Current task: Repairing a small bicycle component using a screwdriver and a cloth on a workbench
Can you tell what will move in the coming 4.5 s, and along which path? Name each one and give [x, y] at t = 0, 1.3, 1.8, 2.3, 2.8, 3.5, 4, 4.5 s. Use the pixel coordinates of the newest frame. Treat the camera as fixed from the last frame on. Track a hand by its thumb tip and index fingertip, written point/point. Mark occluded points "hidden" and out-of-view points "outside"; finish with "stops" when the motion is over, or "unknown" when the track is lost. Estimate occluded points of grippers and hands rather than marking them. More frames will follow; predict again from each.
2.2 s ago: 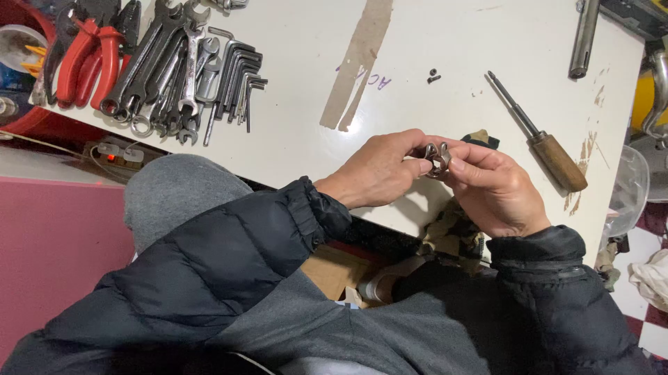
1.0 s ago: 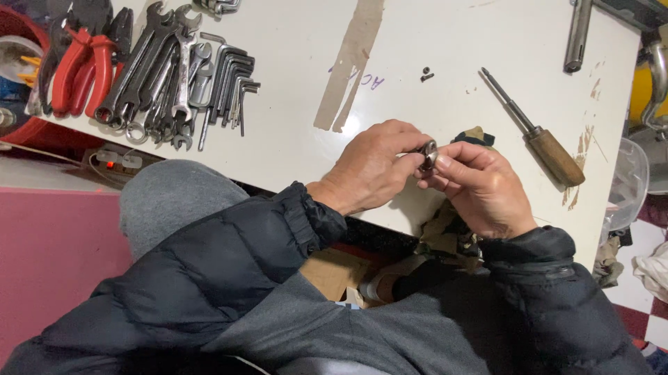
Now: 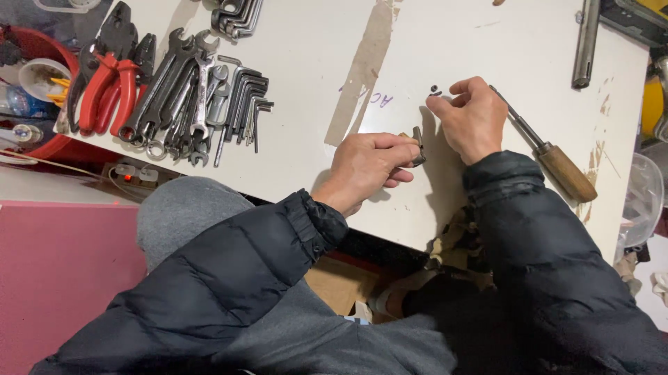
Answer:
metal bicycle lever with clamp and tan handle: [415, 149] [411, 148] [410, 148] [406, 145] [403, 145] [405, 144] [404, 146] [401, 151]
small black screw: [435, 95] [436, 92] [438, 100] [443, 105] [421, 131] hidden hidden hidden
left hand: [417, 150]/[415, 142] [410, 148]/[409, 143] [409, 147]/[408, 144] [402, 139]/[403, 138] [398, 138]/[400, 136] [405, 146]/[404, 145] [399, 142]/[401, 147] [399, 150]/[399, 159]
right hand: [432, 102]/[453, 94] [433, 99]/[445, 91] [441, 110]/[442, 98] [451, 106]/[454, 109] [423, 139]/[425, 145] [409, 157]/[413, 161] [410, 151]/[414, 162] [404, 164]/[409, 154]

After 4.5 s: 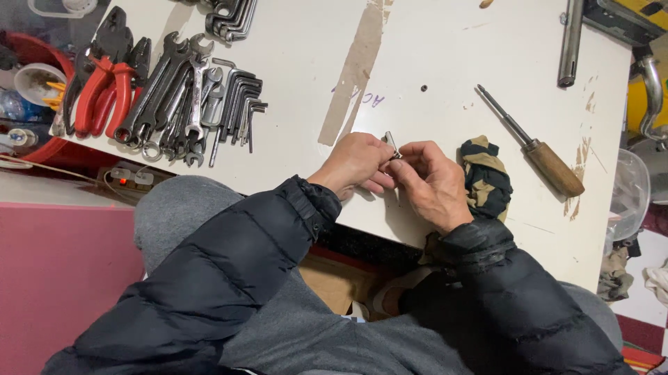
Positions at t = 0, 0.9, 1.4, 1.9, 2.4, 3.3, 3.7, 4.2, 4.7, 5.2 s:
metal bicycle lever with clamp and tan handle: [392, 149] [394, 151] [394, 150] [394, 150] [414, 150] [433, 162] [433, 164] [427, 166] stops
left hand: [390, 147]/[391, 157] [406, 103]/[404, 102] [422, 84]/[422, 79] [423, 91]/[416, 93] [405, 136]/[401, 141] [429, 159]/[425, 159] [430, 160]/[423, 162] [423, 164]/[418, 157] [423, 161]/[419, 160] [422, 157]/[417, 158]
right hand: [396, 161]/[400, 151] [395, 162]/[402, 156] [395, 163]/[402, 158] [394, 161]/[402, 156] [413, 161]/[420, 153] [431, 171]/[437, 163] [430, 174]/[433, 164] [428, 178]/[428, 167] [432, 170]/[437, 165] [435, 167]/[440, 164]

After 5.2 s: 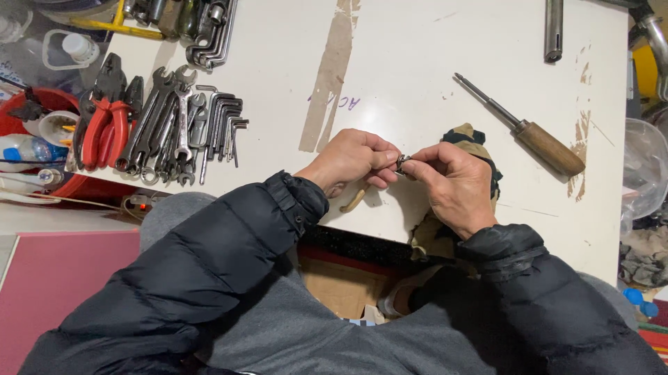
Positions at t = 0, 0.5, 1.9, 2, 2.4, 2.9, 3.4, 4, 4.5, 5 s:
metal bicycle lever with clamp and tan handle: [401, 164] [402, 162] [398, 164] [399, 163] [400, 167] [400, 164] [400, 165] [396, 164] [382, 157] [375, 157]
left hand: [398, 153]/[397, 155] [400, 152]/[398, 154] [396, 155]/[395, 155] [396, 154]/[396, 153] [397, 155]/[396, 155] [396, 153]/[396, 156] [395, 155]/[396, 159] [393, 151]/[393, 156] [374, 146]/[380, 148] [367, 142]/[375, 152]
right hand: [409, 161]/[413, 158] [412, 160]/[413, 159] [405, 164]/[408, 170] [407, 163]/[408, 167] [408, 162]/[410, 165] [404, 167]/[412, 157] [406, 169]/[409, 163] [407, 159]/[407, 156] [507, 151]/[532, 128] [529, 153]/[542, 134]

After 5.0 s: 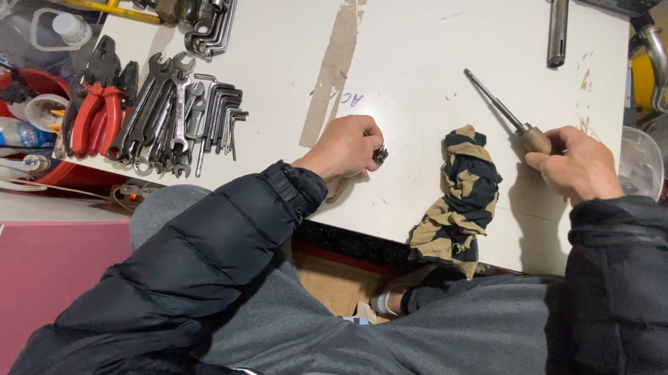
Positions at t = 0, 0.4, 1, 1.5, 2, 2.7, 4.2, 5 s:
metal bicycle lever with clamp and tan handle: [379, 155] [368, 127] [371, 130] [371, 131] [372, 130] [368, 131] [366, 140] [367, 141]
wooden-handled screwdriver: [524, 130] [472, 182] [460, 192] [458, 193] [459, 191] [460, 187] [450, 200] [450, 206]
left hand: [371, 139]/[380, 150] [363, 111]/[356, 121] [367, 106]/[359, 128] [369, 108]/[362, 126] [368, 107]/[362, 128] [366, 110]/[360, 129] [356, 123]/[361, 132] [356, 126]/[362, 133]
right hand: [530, 157]/[544, 138] [492, 222]/[497, 187] [479, 224]/[484, 197] [478, 223]/[482, 198] [476, 223]/[483, 196] [478, 216]/[489, 186] [458, 231]/[478, 215] [461, 223]/[452, 213]

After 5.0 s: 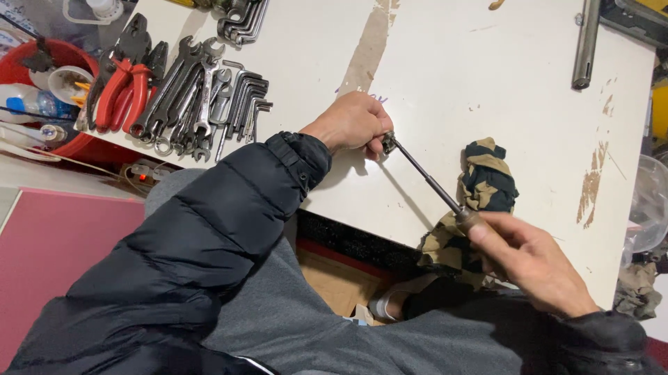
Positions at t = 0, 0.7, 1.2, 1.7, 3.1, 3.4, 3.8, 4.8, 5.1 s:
wooden-handled screwdriver: [463, 215] [465, 208] [459, 206] [453, 208] [449, 214] stops
right hand: [473, 233]/[464, 222] [485, 231]/[499, 246] [477, 231]/[483, 240] [462, 241]/[477, 229] [450, 245]/[474, 243] [455, 235]/[454, 239] [465, 227]/[459, 262] [450, 241]/[455, 238] [462, 227]/[462, 258]

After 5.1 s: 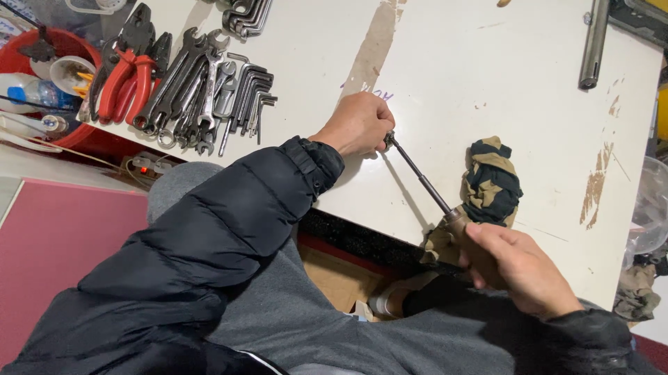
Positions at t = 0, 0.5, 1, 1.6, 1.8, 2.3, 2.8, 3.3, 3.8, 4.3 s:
right hand: [468, 226]/[467, 257] [469, 226]/[462, 258] [461, 241]/[463, 229] [469, 236]/[482, 237] [476, 226]/[467, 253] [462, 236]/[462, 229] [457, 243]/[478, 237] [455, 244]/[480, 239] [451, 249]/[479, 243] [455, 246]/[477, 233]

